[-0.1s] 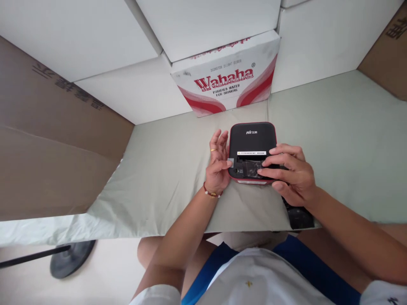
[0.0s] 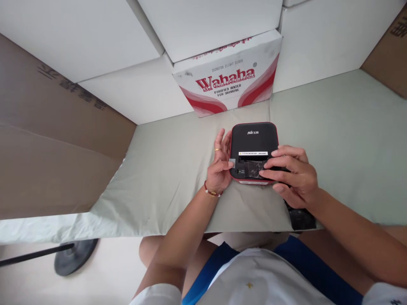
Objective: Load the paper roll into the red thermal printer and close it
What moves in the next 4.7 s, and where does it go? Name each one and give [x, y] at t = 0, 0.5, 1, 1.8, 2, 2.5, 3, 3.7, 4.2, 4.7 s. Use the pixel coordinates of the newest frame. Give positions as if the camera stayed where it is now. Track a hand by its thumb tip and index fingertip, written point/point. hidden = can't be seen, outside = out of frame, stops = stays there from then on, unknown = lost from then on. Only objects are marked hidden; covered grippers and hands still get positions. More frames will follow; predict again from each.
black paper roll with white core: [252, 150] [252, 150] [251, 150] [252, 150] [251, 150] [267, 149] [331, 179] [340, 174] stops
black paper roll with white core: [300, 215] [300, 215] [300, 215] [300, 215] [300, 215] [300, 215] [300, 215] [255, 145] [250, 141] [248, 150]
left hand: [232, 158]/[225, 129] [235, 159]/[229, 134] [233, 151]/[219, 146] [237, 146]/[227, 149] [238, 146]/[228, 149] [234, 147]/[228, 146] [231, 153]/[222, 154] [222, 146]/[219, 150] [250, 177]/[248, 167] [257, 179]/[256, 169]
right hand: [273, 186]/[257, 178] [266, 185]/[259, 183] [256, 144]/[255, 145] [254, 146]/[250, 143] [251, 147]/[251, 142] [266, 155]/[258, 143] [306, 166]/[297, 157] [257, 148]/[249, 142] [249, 139]/[250, 139] unknown

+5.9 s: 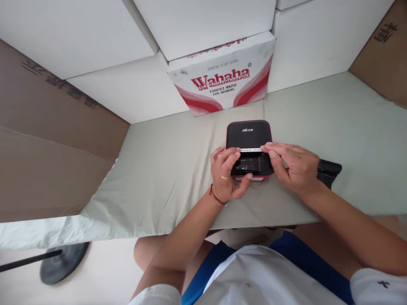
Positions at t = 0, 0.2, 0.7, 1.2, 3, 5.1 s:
black paper roll with white core: [329, 169] [329, 169] [329, 169] [329, 169] [329, 169] [248, 143]
black paper roll with white core: hidden hidden hidden hidden [249, 146] [291, 135]
left hand: [250, 175]/[243, 155] [251, 170]/[238, 146] [225, 158]/[216, 139] [232, 158]/[223, 134] [228, 150]/[220, 145] unknown
right hand: [272, 151]/[260, 149] [271, 151]/[259, 149] [259, 178]/[250, 173] [270, 172]/[258, 171] [243, 143]/[246, 141] [255, 142]/[252, 142]

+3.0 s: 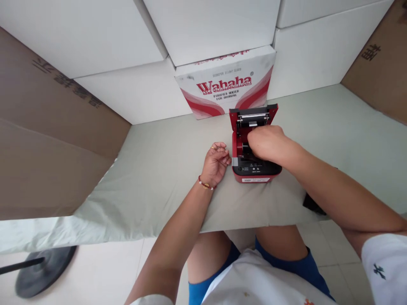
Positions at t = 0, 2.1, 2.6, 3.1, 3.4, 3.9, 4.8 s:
black paper roll with white core: [312, 203] [250, 145] [252, 148] stops
black paper roll with white core: [251, 148] [293, 136] stops
right hand: [244, 145]/[248, 144] [256, 144]/[253, 144] [283, 95]/[274, 100] [284, 118]/[266, 115] [281, 154]/[267, 147] [272, 159]/[263, 156] [266, 179]/[257, 174]

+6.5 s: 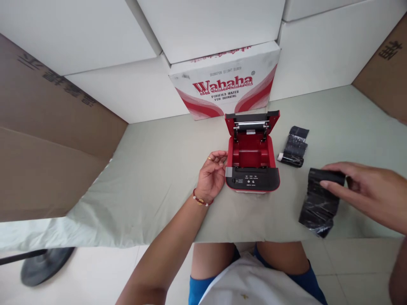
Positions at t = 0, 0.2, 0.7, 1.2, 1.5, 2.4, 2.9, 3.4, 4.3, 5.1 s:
black paper roll with white core: [326, 179] [331, 188] [335, 191] stops
black paper roll with white core: [291, 158] [291, 158] [290, 153] [282, 229] [265, 219] [251, 153] [246, 152] stops
left hand: [223, 166]/[222, 154] [224, 166]/[222, 155] [224, 165]/[221, 156] [303, 258]/[268, 207] [276, 227]/[255, 197] [255, 202]/[258, 188] [251, 190]/[258, 181] [251, 189]/[259, 182] [246, 190]/[256, 184] [242, 191]/[246, 180]
right hand: [323, 183]/[318, 177] [316, 173]/[314, 173] [292, 159]/[287, 150] [279, 229]/[262, 213] [261, 224]/[250, 204] [256, 151]/[257, 149] [252, 145]/[249, 149] [263, 112]/[260, 118] [270, 164]/[258, 159] [249, 191]/[247, 164]

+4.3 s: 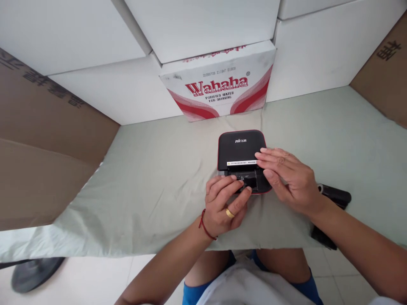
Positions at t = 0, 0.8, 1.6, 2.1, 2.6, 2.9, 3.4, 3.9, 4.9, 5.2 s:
black paper roll with white core: [334, 196] [334, 196] [334, 196] [334, 196] [334, 196] [334, 196] [334, 196] [334, 196] [291, 193] [244, 156]
black paper roll with white core: [237, 160] [237, 160] [237, 160] [237, 160] [238, 158] [239, 157] [239, 156] [294, 180] [265, 216] [265, 216]
left hand: [241, 197]/[251, 191] [236, 199]/[239, 188] [219, 170]/[211, 143] [223, 169]/[218, 149] [223, 174]/[221, 151] [224, 173]/[221, 151] [224, 173]/[221, 152] [223, 172]/[221, 152] [224, 172]/[220, 153] [220, 172]/[216, 155]
right hand: [265, 171]/[253, 165] [244, 198]/[241, 170] [254, 197]/[243, 186] [247, 186]/[243, 184] [245, 156]/[244, 157] [244, 156]/[243, 154] [245, 156]/[242, 148] [293, 177]/[290, 172] [282, 196]/[271, 167] [246, 158]/[246, 150]

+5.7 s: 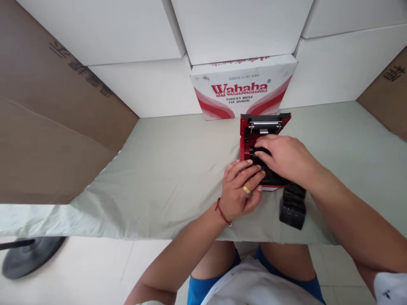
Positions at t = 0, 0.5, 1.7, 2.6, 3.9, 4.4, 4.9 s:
black paper roll with white core: [261, 154] [261, 157] [261, 157] [261, 157] [332, 169] stops
black paper roll with white core: [294, 194] [294, 194] [294, 194] [294, 194] [294, 194] [300, 179] hidden
left hand: [261, 188]/[271, 175] [262, 190]/[276, 178] [241, 166]/[233, 143] [245, 165]/[239, 146] stops
right hand: [261, 148]/[256, 149] [286, 129]/[274, 127] [279, 192]/[268, 184] [274, 164]/[266, 170] [321, 162]/[328, 163] [291, 178]/[286, 172] [289, 169]/[283, 159]

